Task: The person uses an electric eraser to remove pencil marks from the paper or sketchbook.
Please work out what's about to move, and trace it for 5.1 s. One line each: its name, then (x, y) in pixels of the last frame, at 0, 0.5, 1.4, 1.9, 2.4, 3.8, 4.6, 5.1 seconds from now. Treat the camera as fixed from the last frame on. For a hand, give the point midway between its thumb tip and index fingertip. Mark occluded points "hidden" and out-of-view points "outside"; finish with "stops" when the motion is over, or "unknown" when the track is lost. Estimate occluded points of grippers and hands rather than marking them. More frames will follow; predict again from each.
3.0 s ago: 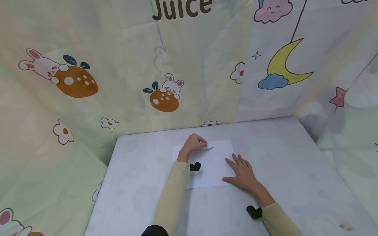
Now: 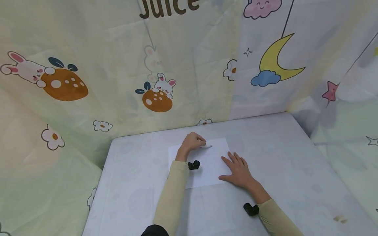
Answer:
white electric eraser: (204, 142) (205, 142) (202, 143) (204, 143) (202, 142) (167, 158) (173, 160) (173, 159)
left hand: (207, 144) (208, 143) (205, 144) (207, 144) (205, 143) (169, 158) (175, 160) (175, 160)

